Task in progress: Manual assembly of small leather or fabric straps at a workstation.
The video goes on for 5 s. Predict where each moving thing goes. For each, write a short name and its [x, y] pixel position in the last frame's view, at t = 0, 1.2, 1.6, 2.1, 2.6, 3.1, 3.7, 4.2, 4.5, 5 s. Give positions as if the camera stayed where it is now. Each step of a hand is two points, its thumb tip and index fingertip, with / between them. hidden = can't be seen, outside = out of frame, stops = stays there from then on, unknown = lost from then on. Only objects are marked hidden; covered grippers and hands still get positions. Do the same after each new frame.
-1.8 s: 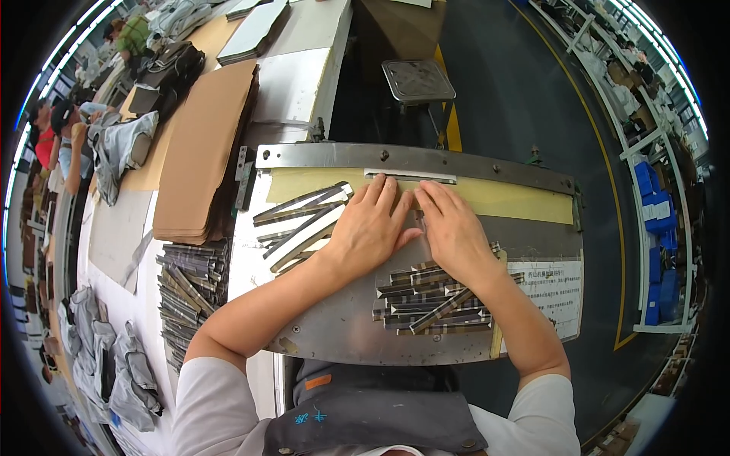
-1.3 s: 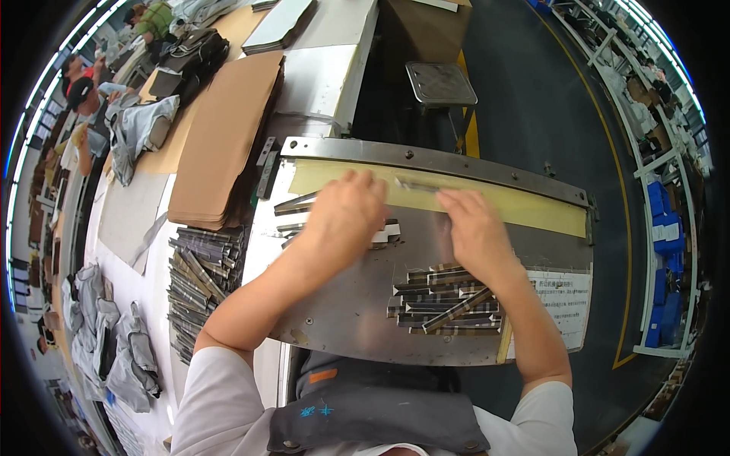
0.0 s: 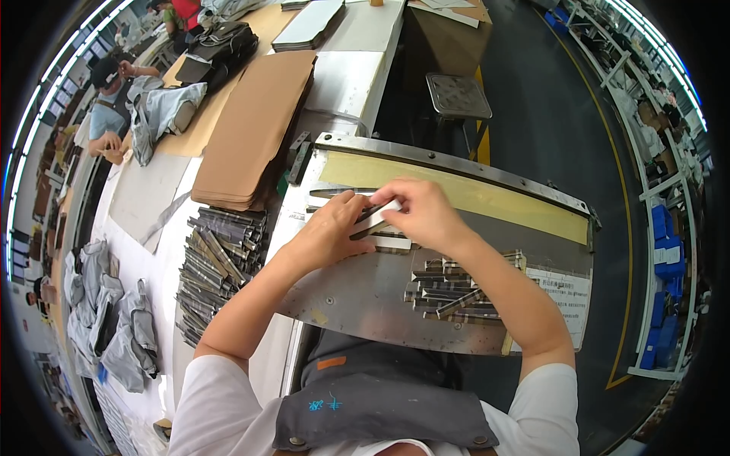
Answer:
plaid strap with white backing: [372, 219] [447, 177] [447, 181] [441, 201] [449, 176] [448, 179] [448, 178] [449, 183] [450, 183] [476, 235]
left hand: [366, 246]/[367, 207] [451, 230]/[444, 186] [454, 234]/[445, 192] [451, 235]/[445, 204] [447, 226]/[444, 186] [447, 228]/[443, 188] [442, 224]/[436, 183] [445, 235]/[440, 194] [434, 238]/[431, 207] [343, 265]/[347, 235]
right hand: [386, 212]/[380, 199] [456, 221]/[458, 193] [457, 222]/[459, 194] [470, 217]/[468, 187] [464, 219]/[463, 192] [462, 219]/[461, 195] [462, 222]/[460, 193] [461, 224]/[460, 194] [464, 215]/[459, 193] [387, 256]/[378, 228]

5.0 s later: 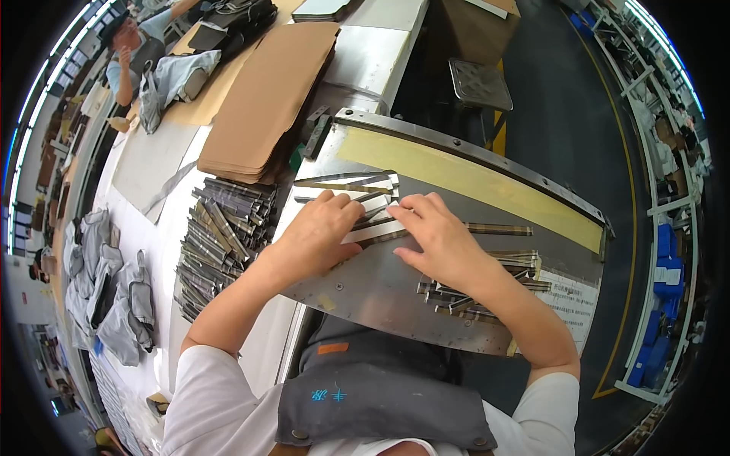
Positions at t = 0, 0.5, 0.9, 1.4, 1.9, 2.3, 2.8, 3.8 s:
plaid strap with white backing: [367, 235] [369, 244] [373, 247] [446, 183] [456, 163] [455, 164] [455, 168] [466, 167]
left hand: [353, 248]/[360, 217] [366, 252]/[366, 232] [364, 252]/[361, 246] [440, 235]/[445, 199] [460, 221]/[460, 174] [458, 224]/[458, 177] [461, 224]/[452, 178] [455, 213]/[455, 171]
right hand: [400, 243]/[393, 213] [392, 252]/[386, 226] [389, 258]/[387, 228] [474, 176]/[479, 176] [473, 207]/[473, 178] stops

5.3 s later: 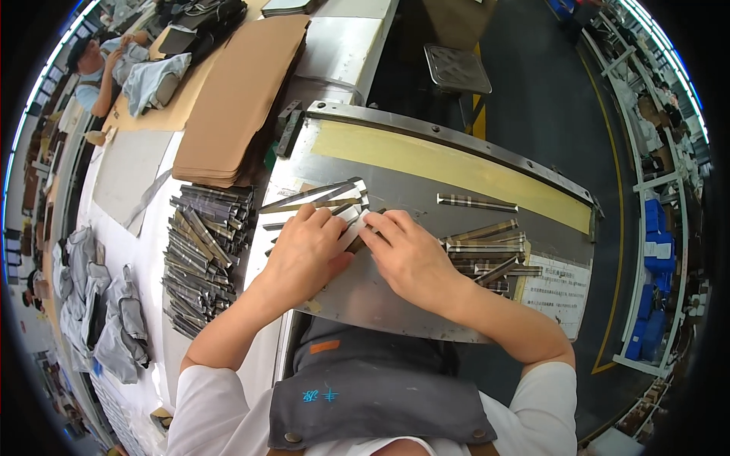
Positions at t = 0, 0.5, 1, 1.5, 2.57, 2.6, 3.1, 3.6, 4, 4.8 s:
bunch of plaid fabric strips: [315, 207] [315, 207] [315, 207] [315, 207] [342, 197] [341, 198] [213, 178] [403, 198] [404, 202] [360, 236]
plaid strap with white backing: hidden hidden hidden hidden hidden hidden hidden [269, 201] [309, 172] [387, 123]
left hand: [341, 259]/[344, 230] [360, 245]/[365, 214] [366, 242]/[374, 211] [369, 241]/[374, 206] [343, 211]/[339, 207] [336, 208]/[332, 206] [153, 170]/[163, 163] [238, 135]/[249, 138] [387, 222]/[384, 208] [371, 131]/[389, 120]
right hand: [380, 255]/[366, 234] [452, 215]/[441, 188] [462, 223]/[446, 187] [457, 221]/[444, 189] [378, 233]/[385, 228] [378, 234]/[386, 229] [405, 246]/[414, 239] [377, 198]/[369, 182] [423, 168]/[397, 172] [423, 204]/[418, 191]

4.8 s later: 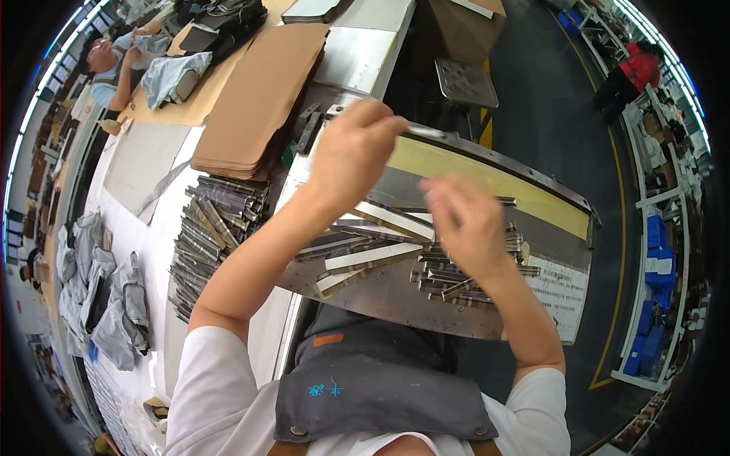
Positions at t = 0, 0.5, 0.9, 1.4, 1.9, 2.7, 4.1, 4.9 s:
plaid strap with white backing: [401, 127] [423, 150] [431, 152] [431, 153] [431, 155] [444, 153] [474, 222] [474, 222]
left hand: [387, 133]/[403, 124] [426, 191]/[437, 162] [438, 199]/[436, 159] [430, 202]/[429, 162] [430, 205]/[427, 166] [433, 196]/[433, 162] [382, 241]/[392, 216] [340, 240]/[342, 209]
right hand: [431, 202]/[427, 190] [446, 195]/[448, 167] [446, 197]/[449, 166] [443, 196]/[446, 168] [441, 197]/[445, 172] [451, 198]/[454, 172] [416, 244]/[412, 213] [371, 234]/[366, 214]

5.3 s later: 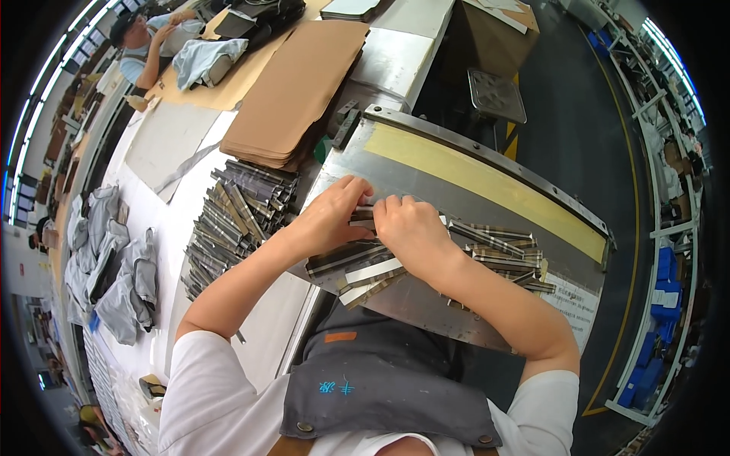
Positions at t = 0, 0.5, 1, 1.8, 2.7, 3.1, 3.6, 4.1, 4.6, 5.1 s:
plaid strap with white backing: [386, 214] [508, 147] [487, 165] [491, 166] [483, 180] [491, 175] [492, 165] [493, 171] [518, 217] [518, 217]
plaid strap with white backing: hidden [417, 223] [417, 223] [417, 223] [417, 223] [417, 223] [417, 223] [417, 223] [417, 223] [401, 220]
left hand: [366, 235]/[367, 196] [389, 228]/[395, 202] [457, 211]/[459, 172] [454, 205]/[450, 164] [467, 221]/[470, 189] [461, 216]/[465, 192] [469, 218]/[474, 178] [467, 217]/[471, 187] [411, 245]/[427, 219] [425, 240]/[424, 220]
right hand: [393, 225]/[391, 221] [515, 167]/[518, 152] [473, 211]/[480, 182] [475, 212]/[487, 184] [487, 211]/[493, 184] [486, 214]/[489, 187] [482, 213]/[487, 185] [484, 213]/[486, 186] [455, 240]/[458, 215] [441, 252]/[450, 211]

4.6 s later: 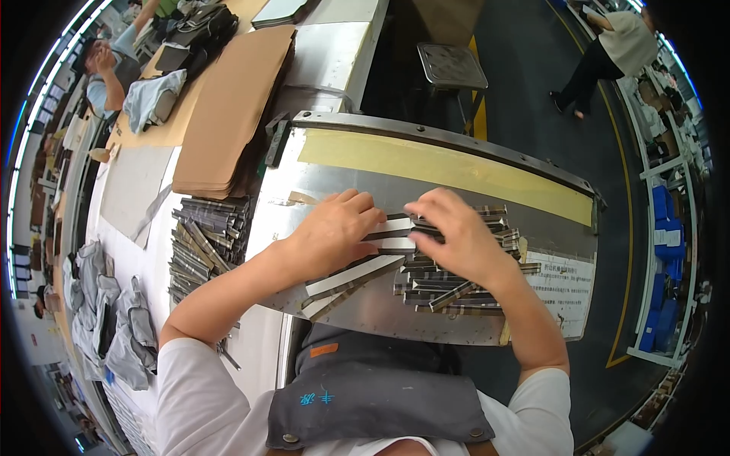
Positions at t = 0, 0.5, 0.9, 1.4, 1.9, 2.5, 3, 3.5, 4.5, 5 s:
plaid strap with white backing: [376, 225] [357, 225] [365, 222] [411, 137] [421, 147] [425, 152] [426, 183] [425, 157] [422, 154] hidden
left hand: [371, 249]/[381, 220] [386, 241]/[381, 220] [390, 229]/[389, 213] [366, 126]/[362, 113] [423, 194]/[420, 155] [427, 204]/[422, 164] [427, 215]/[432, 193] [420, 191]/[425, 166] [417, 205]/[419, 168] [355, 253]/[368, 225]
right hand: [416, 237]/[413, 209] [405, 251]/[405, 206] [403, 251]/[402, 204] [465, 183]/[475, 160] [436, 194]/[440, 161] [434, 198]/[439, 165] [443, 194]/[433, 164] [442, 203]/[439, 174] [431, 198]/[432, 167] [403, 250]/[401, 221]

